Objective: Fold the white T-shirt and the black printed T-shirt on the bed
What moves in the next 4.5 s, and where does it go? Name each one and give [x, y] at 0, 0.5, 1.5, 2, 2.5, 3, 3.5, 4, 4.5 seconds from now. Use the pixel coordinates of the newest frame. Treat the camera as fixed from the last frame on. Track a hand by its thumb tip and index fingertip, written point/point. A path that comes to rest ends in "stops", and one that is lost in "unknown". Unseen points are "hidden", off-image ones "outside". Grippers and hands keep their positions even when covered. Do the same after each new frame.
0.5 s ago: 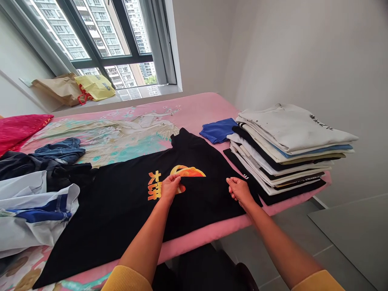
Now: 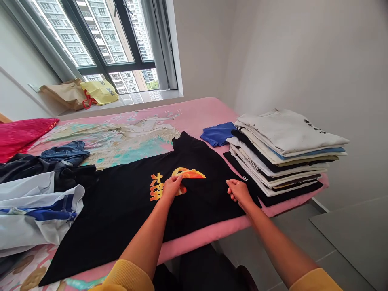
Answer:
black printed T-shirt: [143, 201] [143, 202] [146, 198] [149, 196] [153, 195] [156, 194] [159, 192] [156, 195] [156, 188]
left hand: [184, 176]/[182, 180] [180, 177]/[182, 173] [216, 199]/[207, 181] [192, 179]/[193, 176] [219, 194]/[220, 183] [232, 183]/[225, 171] [212, 195]/[214, 194] [210, 190]/[212, 188] [216, 156]/[213, 155]
right hand: [227, 180]/[227, 185] [232, 179]/[231, 179] [214, 192]/[213, 180] [255, 198]/[251, 189] [256, 202]/[255, 205] [256, 201]/[258, 207] [254, 205]/[251, 199] [229, 215]/[220, 211] [213, 198]/[208, 191]

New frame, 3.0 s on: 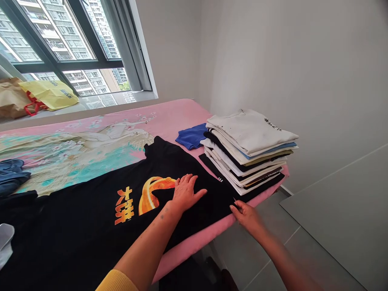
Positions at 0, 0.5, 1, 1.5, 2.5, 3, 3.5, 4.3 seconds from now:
black printed T-shirt: [118, 220] [119, 219] [116, 222] [114, 215] [117, 210] [118, 208] [119, 217] [108, 226]
left hand: [206, 191]/[199, 178] [187, 208]/[190, 206] [185, 202]/[187, 199] [187, 165]/[185, 163] [182, 170]/[177, 166] [180, 168]/[177, 169] [180, 218]/[185, 215] [153, 210]/[154, 203]
right hand: [231, 205]/[234, 211] [228, 212]/[225, 206] [204, 228]/[195, 225] [187, 211]/[182, 203] [205, 195]/[202, 188] [189, 202]/[186, 190] [192, 210]/[188, 194] [199, 221]/[191, 217]

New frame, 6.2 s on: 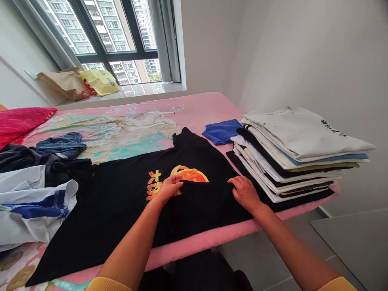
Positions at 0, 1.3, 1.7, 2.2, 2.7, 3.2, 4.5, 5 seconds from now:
left hand: [186, 182]/[183, 178] [189, 185]/[196, 180] [202, 206]/[192, 180] [202, 201]/[195, 182] [199, 195]/[197, 179] [162, 226]/[166, 204] [68, 254]/[59, 233] [160, 235]/[167, 218]
right hand: [235, 187]/[228, 183] [229, 188]/[221, 180] [225, 193]/[222, 181] [207, 204]/[212, 186] [203, 201]/[207, 184] [200, 206]/[205, 189] outside/[174, 278] outside/[178, 290]

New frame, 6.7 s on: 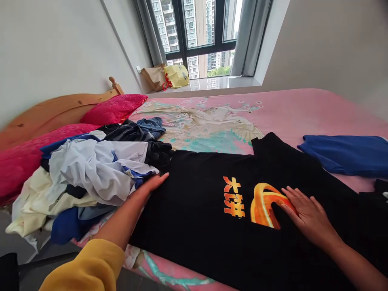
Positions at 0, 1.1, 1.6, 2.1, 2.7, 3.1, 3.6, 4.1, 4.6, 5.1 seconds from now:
black printed T-shirt: [224, 209] [224, 209] [224, 209] [222, 195] [225, 199] [225, 223] [228, 233] [230, 230] [229, 227] [229, 227]
right hand: [283, 206]/[282, 190] [281, 201]/[279, 186] [277, 153]/[287, 142] [271, 141]/[275, 143] unknown

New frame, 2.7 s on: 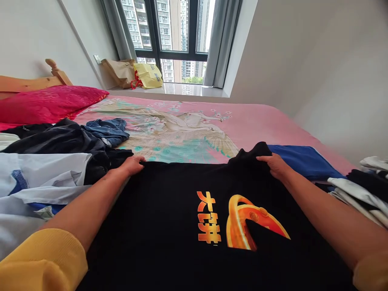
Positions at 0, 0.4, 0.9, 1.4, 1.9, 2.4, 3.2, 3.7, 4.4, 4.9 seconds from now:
black printed T-shirt: [200, 221] [201, 259] [205, 270] [206, 268] [205, 260] [205, 259] [205, 255] [205, 253] [203, 255] [203, 248]
left hand: [142, 166]/[145, 164] [104, 219]/[116, 214] [103, 228]/[118, 223] [136, 229]/[152, 218] [151, 237]/[145, 212] [162, 221]/[162, 203] [147, 191]/[149, 189] [149, 187]/[147, 189] [141, 182]/[131, 191] [140, 179]/[131, 188]

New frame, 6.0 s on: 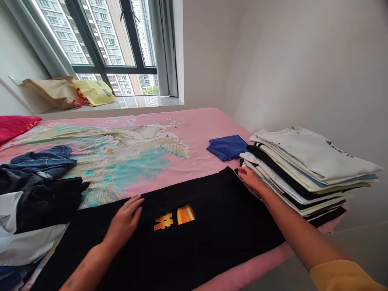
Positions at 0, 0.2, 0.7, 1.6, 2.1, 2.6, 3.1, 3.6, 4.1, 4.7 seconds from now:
black printed T-shirt: [165, 236] [164, 235] [171, 231] [170, 233] [169, 235] [170, 235] [169, 235] [168, 234] stops
left hand: [142, 208]/[145, 200] [204, 194]/[209, 189] [222, 193]/[219, 181] [219, 191]/[217, 181] [219, 191]/[217, 181] [218, 191]/[215, 181] [219, 190]/[215, 181] [228, 196]/[217, 180] [233, 188]/[224, 174] [235, 190]/[224, 173]
right hand: [238, 173]/[235, 168] [234, 175]/[232, 172] [233, 174]/[226, 166] [238, 167]/[232, 165] [236, 169]/[231, 169] [238, 167]/[235, 167] [239, 165]/[239, 164] [235, 171]/[233, 171] unknown

